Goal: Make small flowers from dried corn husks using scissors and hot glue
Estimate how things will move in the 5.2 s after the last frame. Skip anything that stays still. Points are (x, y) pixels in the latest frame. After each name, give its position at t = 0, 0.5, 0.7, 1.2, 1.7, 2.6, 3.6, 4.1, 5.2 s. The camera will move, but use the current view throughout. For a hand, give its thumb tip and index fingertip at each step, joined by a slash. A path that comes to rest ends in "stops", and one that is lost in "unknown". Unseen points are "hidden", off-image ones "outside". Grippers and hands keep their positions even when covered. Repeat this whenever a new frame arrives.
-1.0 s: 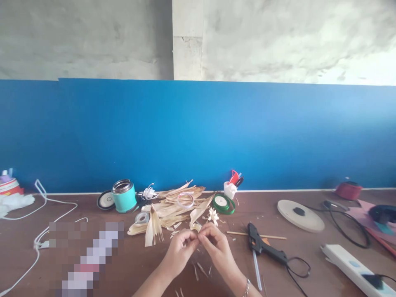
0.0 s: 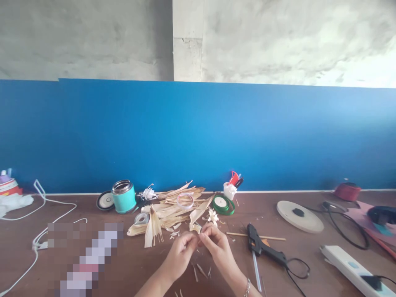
black hot glue gun: (259, 244) (259, 244) (259, 244) (259, 244) (259, 244) (259, 244) (257, 243) (246, 224) (215, 224)
left hand: (199, 236)/(201, 247) (199, 240)/(198, 248) (198, 236)/(197, 246) (199, 236)/(198, 246) (199, 238)/(197, 247) (198, 237)/(197, 244) (195, 231)/(195, 237) unknown
right hand: (201, 234)/(205, 244) (202, 231)/(205, 242) (203, 231)/(201, 237) (197, 231)/(200, 241) (198, 232)/(202, 241) (198, 230)/(203, 239) (275, 254)/(263, 238) (232, 227)/(236, 224) (198, 234)/(201, 228)

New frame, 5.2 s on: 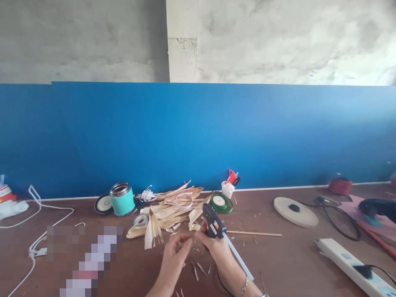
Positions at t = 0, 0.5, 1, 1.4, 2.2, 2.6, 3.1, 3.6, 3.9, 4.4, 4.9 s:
black hot glue gun: (213, 223) (212, 223) (212, 224) (212, 225) (200, 245) stops
small corn husk flower piece: (194, 238) (192, 241) (192, 241) (192, 241) (181, 230) stops
left hand: (190, 239)/(191, 240) (191, 245)/(193, 250) (191, 244)/(194, 249) (191, 244)/(193, 250) (177, 232)/(179, 235) (179, 234)/(181, 238) stops
right hand: (197, 233)/(200, 227) (196, 232)/(202, 228) (197, 233)/(200, 229) (197, 234)/(200, 229) (193, 246)/(189, 244) (194, 247)/(188, 244) (195, 247)/(191, 248) (196, 247)/(192, 251) (196, 248)/(191, 250) (196, 247)/(189, 247) (196, 248)/(191, 251)

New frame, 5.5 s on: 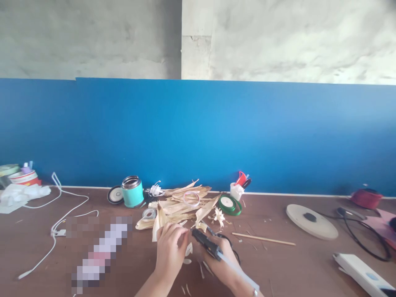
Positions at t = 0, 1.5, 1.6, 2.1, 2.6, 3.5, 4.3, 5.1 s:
black hot glue gun: (208, 244) (208, 243) (210, 241) (211, 241) (213, 235) (255, 241) (257, 246) (257, 246)
small corn husk flower piece: (191, 229) (190, 226) (191, 226) (189, 226) (190, 231) (180, 221) (188, 230) (192, 237)
small corn husk petal: (187, 262) (187, 262) (187, 262) (187, 262) (187, 262) (187, 262) (194, 239) (193, 237)
left hand: (185, 232)/(189, 235) (186, 229)/(189, 234) (186, 229)/(189, 235) (184, 230)/(187, 235) (185, 232)/(187, 237) (178, 222)/(179, 224) (185, 232)/(187, 237) (188, 238)/(190, 245)
right hand: (204, 247)/(200, 251) (201, 247)/(201, 245) (202, 244)/(203, 244) (205, 245)/(205, 246) (208, 242)/(206, 242) (260, 247)/(252, 239) (202, 240)/(197, 243) (202, 237)/(198, 241)

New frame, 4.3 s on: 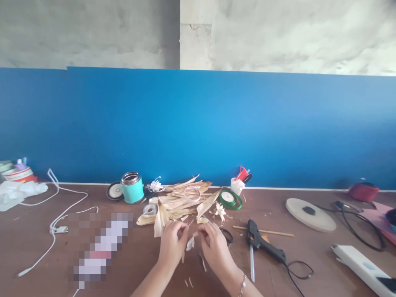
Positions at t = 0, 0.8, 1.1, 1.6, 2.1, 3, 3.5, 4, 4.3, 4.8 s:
small corn husk flower piece: (189, 224) (193, 232) (194, 231) (194, 231) (194, 226) (198, 224) (187, 215) (186, 215) (188, 216) (195, 225)
small corn husk petal: (183, 257) (183, 257) (183, 257) (183, 257) (183, 257) (183, 257) (183, 257) (183, 257) (187, 247) (196, 226)
left hand: (187, 227)/(188, 231) (190, 233)/(192, 239) (190, 233)/(192, 240) (190, 234)/(192, 240) (190, 228)/(191, 235) (193, 227)/(194, 235) (185, 220)/(186, 226) (185, 220)/(186, 226) (187, 221)/(188, 226) (194, 226)/(194, 235)
right hand: (203, 234)/(198, 237) (203, 231)/(199, 236) (202, 231)/(199, 236) (202, 230)/(200, 235) (204, 230)/(202, 225) (202, 226)/(199, 226) (192, 249)/(186, 250) (190, 259)/(186, 261) (195, 248)/(191, 248) (198, 225)/(199, 229)

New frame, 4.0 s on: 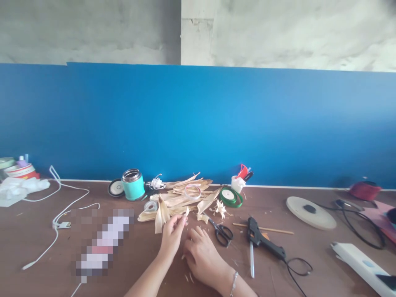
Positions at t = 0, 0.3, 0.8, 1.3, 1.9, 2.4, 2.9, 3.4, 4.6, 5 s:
small corn husk flower piece: (187, 212) (188, 213) (196, 222) (196, 222) (196, 222) (198, 221) (199, 222) (191, 213) (193, 218) (195, 220)
small corn husk petal: (184, 256) (188, 243) (197, 222) (197, 223) hidden hidden hidden hidden hidden hidden
small corn husk petal: (192, 240) (192, 240) (192, 240) (192, 240) (192, 240) (192, 240) (192, 240) (192, 240) (197, 223) (197, 221)
left hand: (186, 217)/(187, 222) (187, 218)/(189, 223) (194, 223)/(194, 232) (195, 224)/(195, 233) (196, 224)/(195, 233) (195, 225)/(196, 231) (195, 226)/(196, 234) (188, 220)/(190, 224) (190, 222)/(192, 227) (193, 225)/(195, 229)
right hand: (190, 255)/(187, 257) (195, 245)/(191, 244) (199, 222)/(200, 226) (199, 222)/(199, 226) (199, 222)/(199, 227) (197, 226)/(198, 224) (199, 228)/(201, 229) (199, 231)/(197, 232) (199, 224)/(198, 227) (199, 223)/(197, 225)

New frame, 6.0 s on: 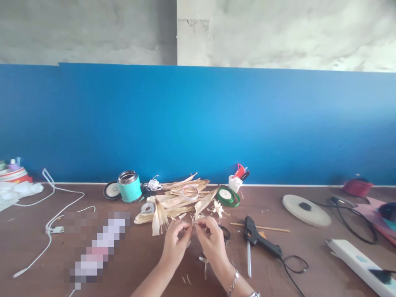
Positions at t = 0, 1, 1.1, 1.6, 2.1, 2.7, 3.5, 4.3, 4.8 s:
small corn husk flower piece: (194, 221) (193, 222) (193, 221) (194, 223) (192, 225) (193, 228) stops
right hand: (199, 226)/(195, 227) (194, 225)/(193, 228) (193, 225)/(193, 228) (193, 226)/(195, 228) (195, 229)/(195, 232) (200, 230)/(197, 234) (200, 232)/(196, 237) (198, 229)/(196, 229) (197, 231)/(196, 233)

